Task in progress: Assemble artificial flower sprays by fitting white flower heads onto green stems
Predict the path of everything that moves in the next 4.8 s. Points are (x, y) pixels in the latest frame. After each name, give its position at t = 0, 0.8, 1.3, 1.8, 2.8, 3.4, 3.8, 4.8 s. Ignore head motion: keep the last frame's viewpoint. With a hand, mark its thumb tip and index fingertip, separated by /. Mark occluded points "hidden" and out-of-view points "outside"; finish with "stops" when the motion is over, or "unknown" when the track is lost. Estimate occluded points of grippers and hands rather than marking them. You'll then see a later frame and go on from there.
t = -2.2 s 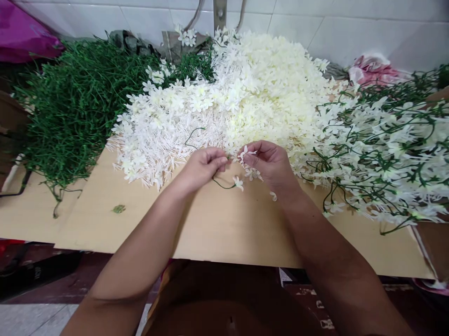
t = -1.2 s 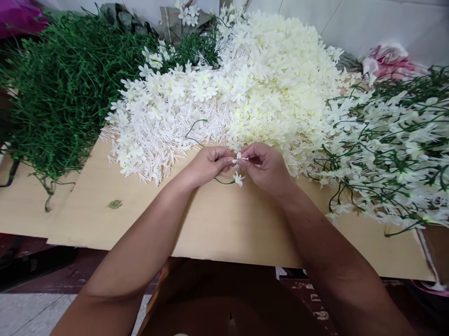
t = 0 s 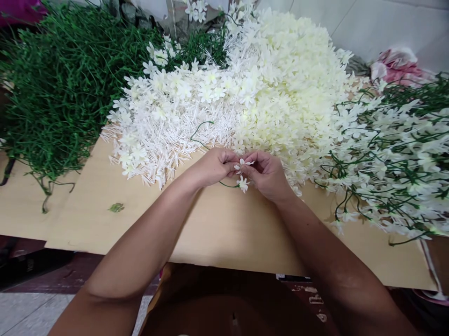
white flower head: hidden hidden hidden hidden hidden hidden (245, 152) (240, 141)
left hand: (240, 169)/(234, 175) (250, 169)/(233, 179) (249, 155)/(242, 172) (245, 164)/(241, 176) (239, 152)/(241, 155) (243, 148)/(236, 149) (233, 151)/(241, 145) (239, 142)/(235, 144)

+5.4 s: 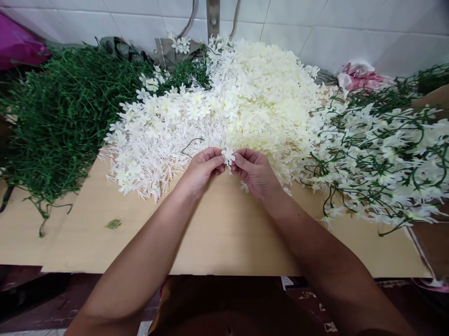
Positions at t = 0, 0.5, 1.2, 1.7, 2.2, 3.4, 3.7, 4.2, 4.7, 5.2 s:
thin forked green stem: (189, 144) (189, 144) (189, 144) (189, 144) (196, 149) (205, 181) (204, 182) (202, 184) (208, 180) (208, 177)
white flower head: (228, 157) (228, 158) (228, 160) (227, 160) (215, 176) (230, 164) (227, 165) (225, 169) (229, 162) (228, 162)
left hand: (228, 159)/(223, 159) (222, 161)/(222, 155) (230, 157)/(224, 157) (226, 159)/(223, 161) (200, 165)/(204, 167) (227, 167)/(222, 170) (224, 169)/(219, 172) (220, 171)/(218, 173) (227, 166)/(223, 167) (224, 162)/(217, 172)
right hand: (232, 156)/(234, 158) (227, 157)/(232, 160) (221, 165)/(233, 155) (222, 164)/(229, 163) (213, 181)/(220, 178) (231, 165)/(235, 166) (224, 168)/(232, 168) (219, 170)/(229, 171) (226, 164)/(231, 165) (227, 164)/(233, 164)

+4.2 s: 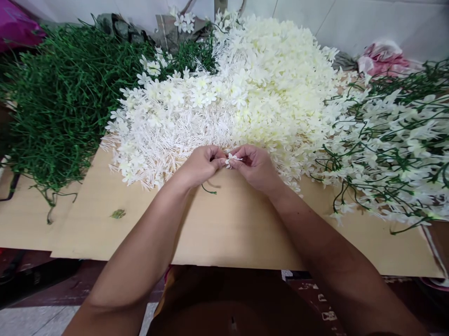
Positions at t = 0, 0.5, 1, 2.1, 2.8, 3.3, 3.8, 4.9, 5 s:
thin forked green stem: (206, 175) (212, 172) (212, 168) (210, 168) (211, 170) (210, 170) (209, 170) (214, 158) (214, 159)
white flower head: (231, 161) (235, 153) (235, 152) (235, 154) (232, 159) (229, 159) (233, 155) (233, 150) (233, 150)
left hand: (225, 163)/(223, 164) (233, 157)/(228, 159) (230, 153)/(222, 163) (232, 156)/(225, 166) (228, 157)/(223, 165) (228, 158)/(221, 166) (234, 155)/(227, 169) (231, 153)/(224, 156) (228, 154)/(225, 155)
right hand: (224, 162)/(235, 162) (233, 155)/(237, 156) (233, 154)/(239, 155) (234, 156)/(238, 156) (223, 162)/(235, 161) (218, 163)/(233, 162) (231, 158)/(236, 159) (232, 155)/(240, 148) (223, 161)/(241, 153)

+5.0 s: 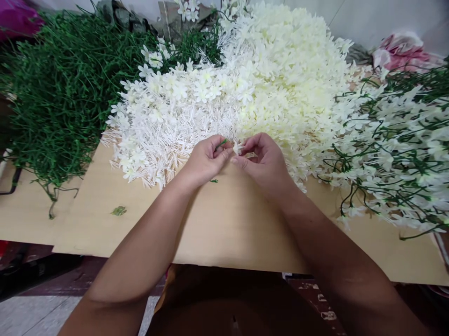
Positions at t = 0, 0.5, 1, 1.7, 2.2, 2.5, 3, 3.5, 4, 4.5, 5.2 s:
thin forked green stem: (217, 157) (219, 158) (219, 158) (218, 159) (217, 165) (216, 164) (217, 166) (221, 168) (223, 172) (219, 166) (220, 168)
left hand: (231, 153)/(228, 153) (236, 153)/(229, 156) (239, 158)/(228, 161) (238, 162)/(230, 163) (235, 152)/(225, 165) (236, 150)/(224, 165) (239, 150)/(221, 164) (243, 150)/(225, 165) (246, 151)/(227, 166) (239, 147)/(229, 163) (245, 153)/(229, 166)
right hand: (227, 160)/(246, 151) (237, 150)/(246, 153) (231, 158)/(237, 158) (233, 153)/(241, 158) (237, 148)/(247, 151) (236, 150)/(245, 155) (230, 155)/(242, 158) (236, 152)/(241, 156) (230, 154)/(240, 159) (240, 148)/(240, 152) (234, 160)/(244, 158)

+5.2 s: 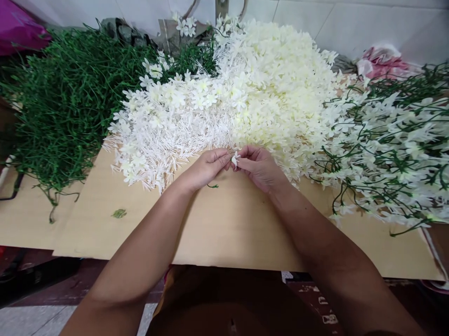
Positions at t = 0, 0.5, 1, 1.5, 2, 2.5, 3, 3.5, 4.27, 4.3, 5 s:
thin forked green stem: (217, 171) (218, 171) (215, 174) (212, 186) stops
white flower head: (236, 160) (237, 160) (234, 162) (234, 182) (242, 186) stops
left hand: (240, 156)/(226, 169) (241, 155)/(227, 170) (234, 160)/(224, 173) (211, 187)/(207, 193) (208, 159)/(202, 169) (224, 151)/(229, 146) (246, 155)/(243, 148) (233, 137)/(231, 141) (239, 136)/(228, 138) (239, 136)/(228, 138) (235, 137)/(228, 139)
right hand: (230, 163)/(239, 161) (232, 164)/(240, 161) (229, 165)/(237, 163) (241, 164)/(233, 168) (230, 146)/(226, 149) (273, 118)/(274, 119) (269, 118)/(272, 126) (253, 133)/(257, 134) (237, 144)/(241, 143) (237, 145)/(240, 144) (234, 145)/(237, 149)

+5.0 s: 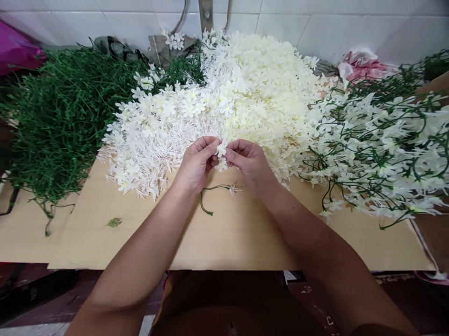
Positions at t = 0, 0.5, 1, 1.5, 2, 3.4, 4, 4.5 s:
thin forked green stem: (210, 189) (210, 189) (210, 189) (210, 189) (210, 189) (204, 185) (203, 191) (201, 193)
white flower head: (234, 189) (234, 189) (234, 189) (234, 189) (234, 189) (233, 182) (229, 201) (225, 205)
white flower head: (222, 149) (221, 151) (222, 151) (226, 150) (225, 150) (219, 161) (213, 163) (209, 169)
left hand: (223, 142)/(217, 144) (225, 143)/(217, 145) (222, 148)/(220, 146) (233, 149)/(221, 146) (228, 149)/(218, 151) (214, 163)/(205, 166) (214, 166)/(206, 171) (215, 169)/(206, 173)
right hand: (220, 150)/(226, 153) (221, 150)/(225, 153) (218, 150)/(225, 154) (222, 148)/(228, 152) (222, 147)/(229, 148) (213, 161)/(220, 158) (208, 165)/(217, 164) (203, 169)/(216, 170)

